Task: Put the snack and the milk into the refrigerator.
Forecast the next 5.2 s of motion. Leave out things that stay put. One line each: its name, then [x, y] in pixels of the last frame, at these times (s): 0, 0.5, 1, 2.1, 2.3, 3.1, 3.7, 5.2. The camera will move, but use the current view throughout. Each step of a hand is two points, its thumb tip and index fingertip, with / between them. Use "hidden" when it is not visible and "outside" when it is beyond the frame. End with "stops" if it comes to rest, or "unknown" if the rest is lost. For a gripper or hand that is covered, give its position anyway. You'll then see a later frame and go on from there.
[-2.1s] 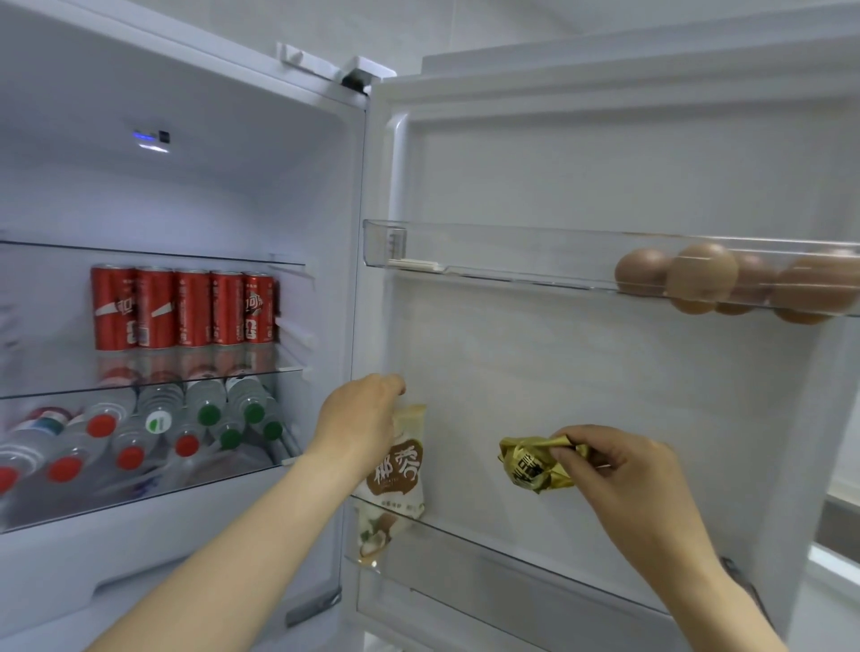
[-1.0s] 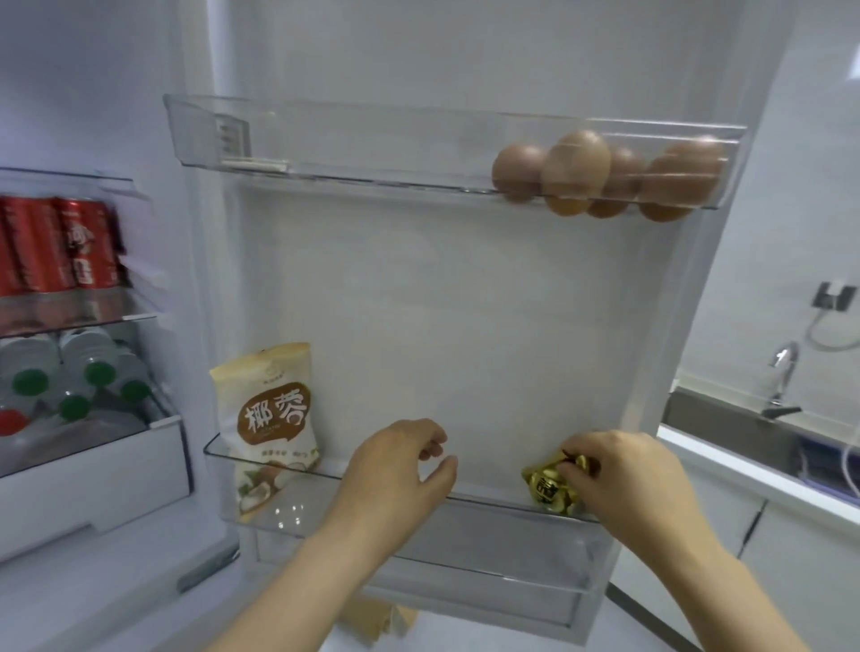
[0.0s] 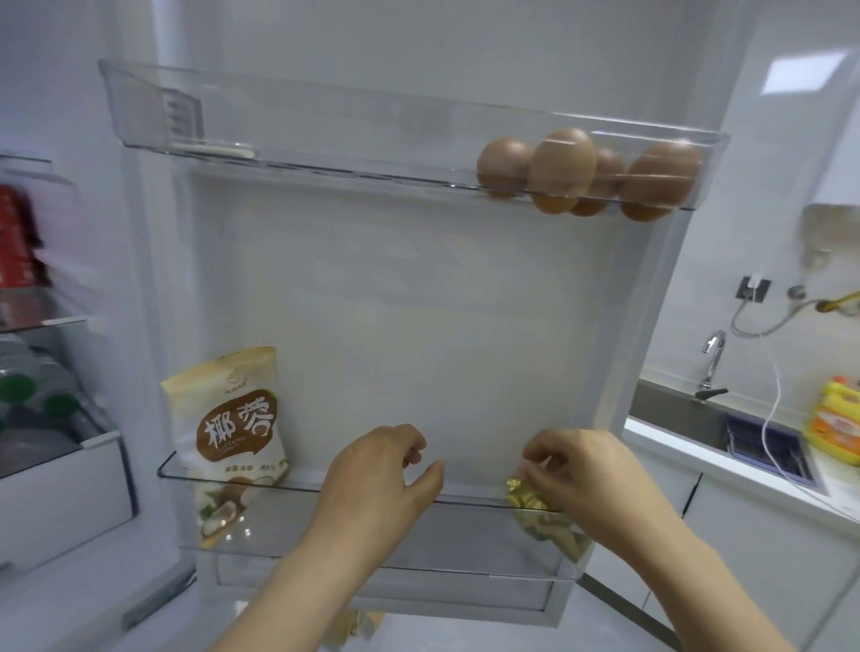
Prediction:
left hand: [442, 451]/[431, 433] [554, 493]/[550, 474] unknown
right hand: [519, 464]/[525, 464] [684, 530]/[678, 506] unknown

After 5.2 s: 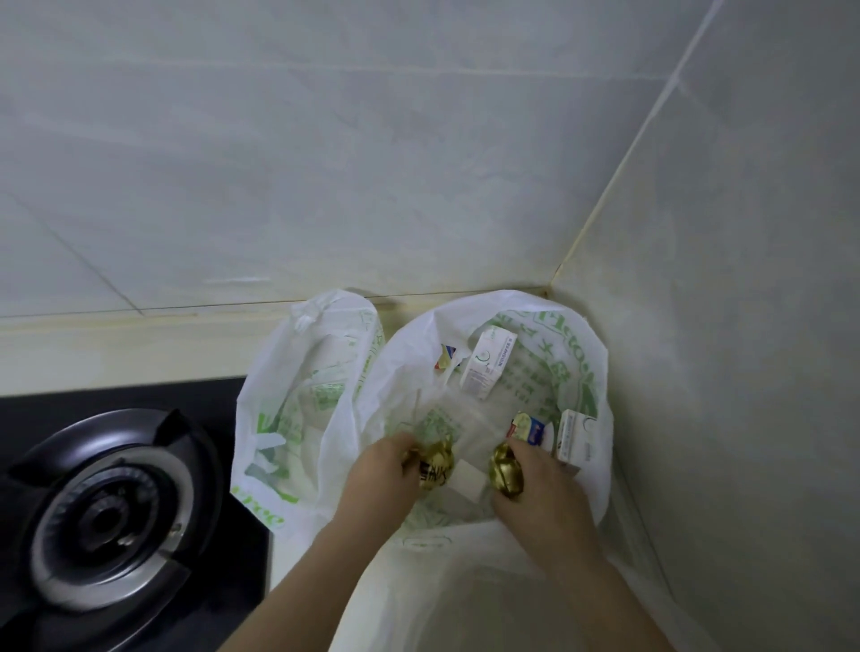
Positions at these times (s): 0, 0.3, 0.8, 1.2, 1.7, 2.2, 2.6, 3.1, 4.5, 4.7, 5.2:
gold foil snack packet: [431, 462] [408, 435] [296, 397] [35, 425] hidden hidden hidden hidden hidden hidden hidden
gold foil snack packet: [505, 470] [500, 457] [431, 422] [250, 376] hidden hidden hidden hidden hidden hidden hidden
left hand: [410, 455]/[422, 450] [383, 440]/[399, 437] [193, 437]/[214, 435] outside unknown
right hand: [489, 487]/[498, 445] [485, 483]/[490, 449] [389, 455]/[425, 345] [190, 463]/[187, 216] unknown

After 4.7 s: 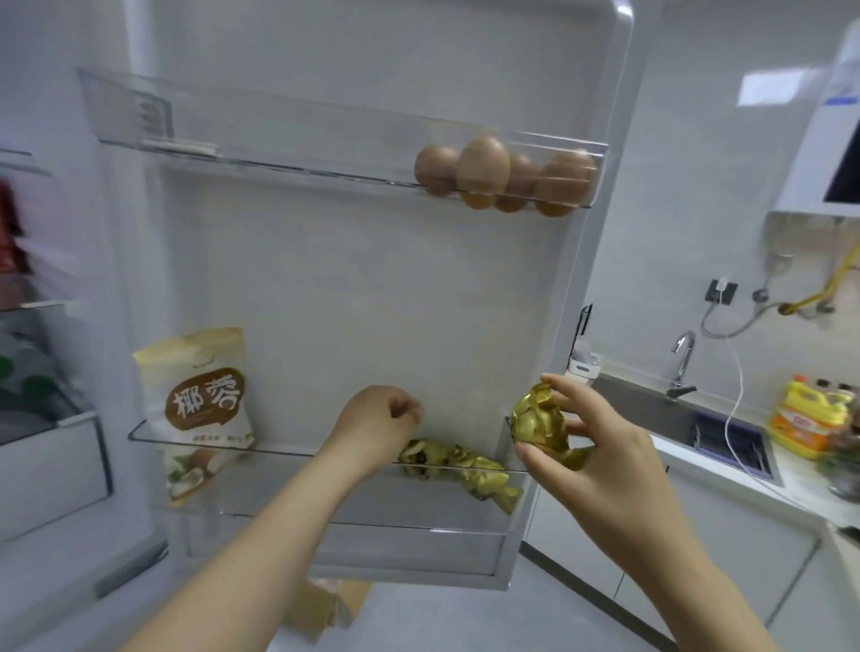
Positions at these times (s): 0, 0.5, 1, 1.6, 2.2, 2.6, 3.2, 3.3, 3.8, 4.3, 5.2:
gold foil snack packet: [540, 422] [466, 464] [429, 503] [437, 488] [437, 488] [437, 488] hidden hidden hidden hidden hidden
left hand: [417, 402]/[420, 413] [394, 399]/[401, 408] [398, 393]/[406, 404] [415, 423]/[419, 430] [421, 409]/[429, 406] [498, 415]/[503, 391] outside unknown
right hand: [519, 452]/[536, 377] [483, 436]/[478, 405] [434, 440]/[441, 488] [477, 427]/[479, 456] [485, 434]/[477, 439] [606, 484]/[597, 460] unknown

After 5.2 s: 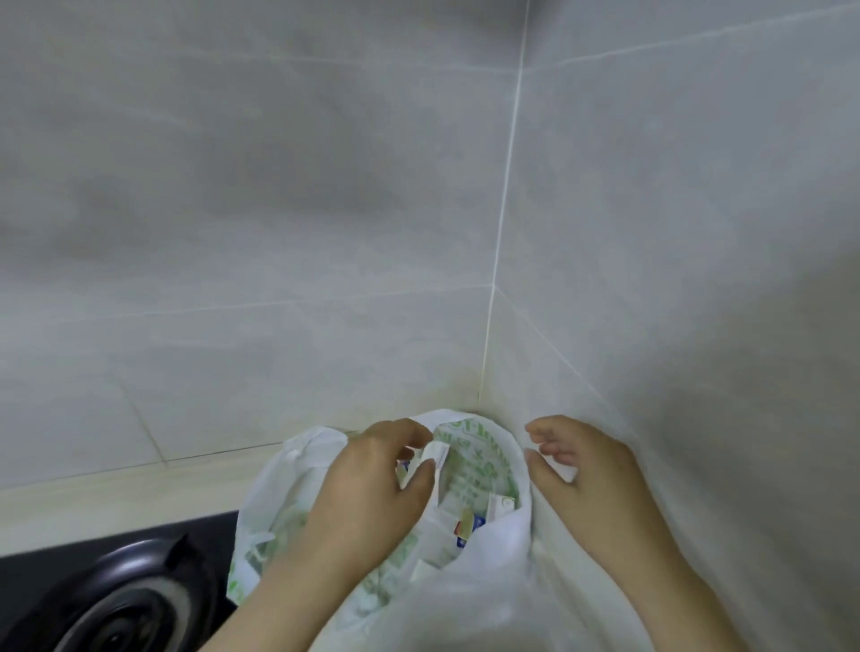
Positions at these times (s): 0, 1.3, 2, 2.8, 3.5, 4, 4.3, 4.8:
small white milk carton: [433, 465] [433, 465] [434, 457] [410, 521] [363, 473] [103, 355] outside hidden
small white milk carton: [500, 509] [498, 521] [489, 524] [470, 543] [431, 468] [242, 312] [67, 245] hidden
left hand: [428, 457]/[436, 434] [427, 483]/[424, 466] [441, 468]/[436, 442] [414, 525]/[406, 497] [366, 461]/[359, 455] [118, 303]/[90, 287] outside unknown
right hand: [528, 457]/[524, 435] [481, 541]/[495, 498] [475, 534]/[482, 490] [461, 555]/[475, 507] [439, 473]/[425, 440] [261, 285]/[254, 239] [76, 199]/[50, 145] unknown

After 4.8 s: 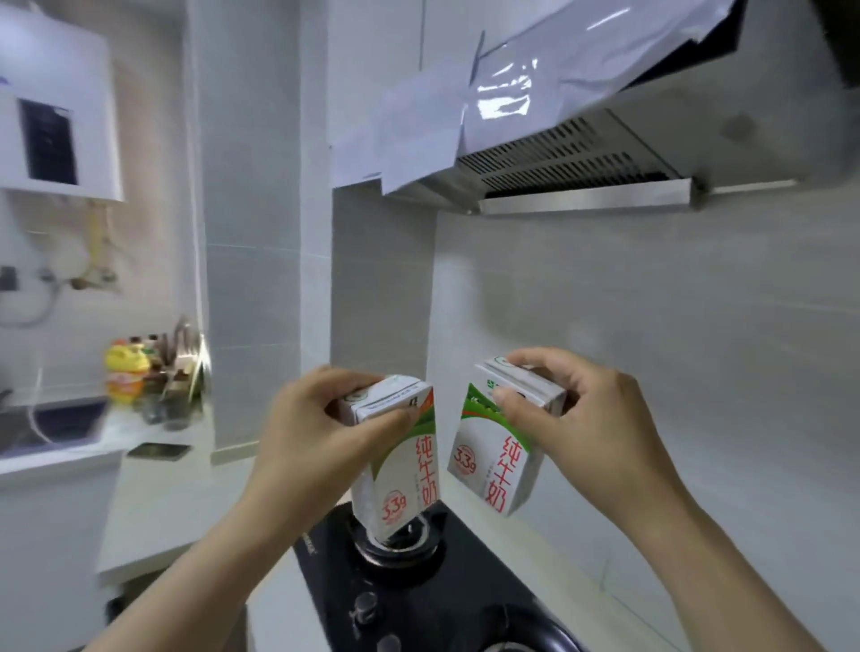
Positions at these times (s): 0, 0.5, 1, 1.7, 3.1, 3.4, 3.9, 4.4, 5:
small white milk carton: [396, 454] outside hidden hidden hidden hidden hidden hidden hidden
small white milk carton: [503, 434] outside hidden hidden hidden hidden hidden hidden hidden
left hand: [417, 420]/[410, 393] outside unknown
right hand: [501, 394]/[502, 367] outside unknown

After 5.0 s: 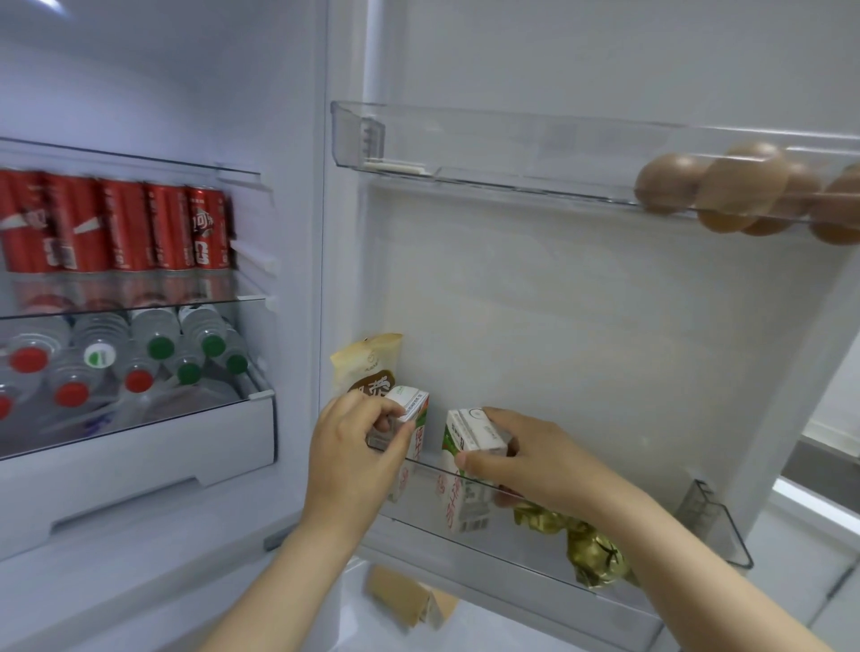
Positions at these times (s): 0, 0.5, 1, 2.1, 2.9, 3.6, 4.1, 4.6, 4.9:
small white milk carton: [407, 433] [405, 430] [401, 429] [386, 412] hidden hidden hidden hidden hidden
small white milk carton: [470, 468] [461, 462] [433, 440] [426, 414] hidden hidden hidden hidden hidden
left hand: [410, 424]/[403, 417] [410, 423]/[406, 419] [398, 422]/[403, 414] [457, 468]/[468, 456] unknown
right hand: [459, 457]/[460, 432] [476, 477]/[458, 407] [431, 455]/[442, 395] [516, 442]/[510, 416] unknown

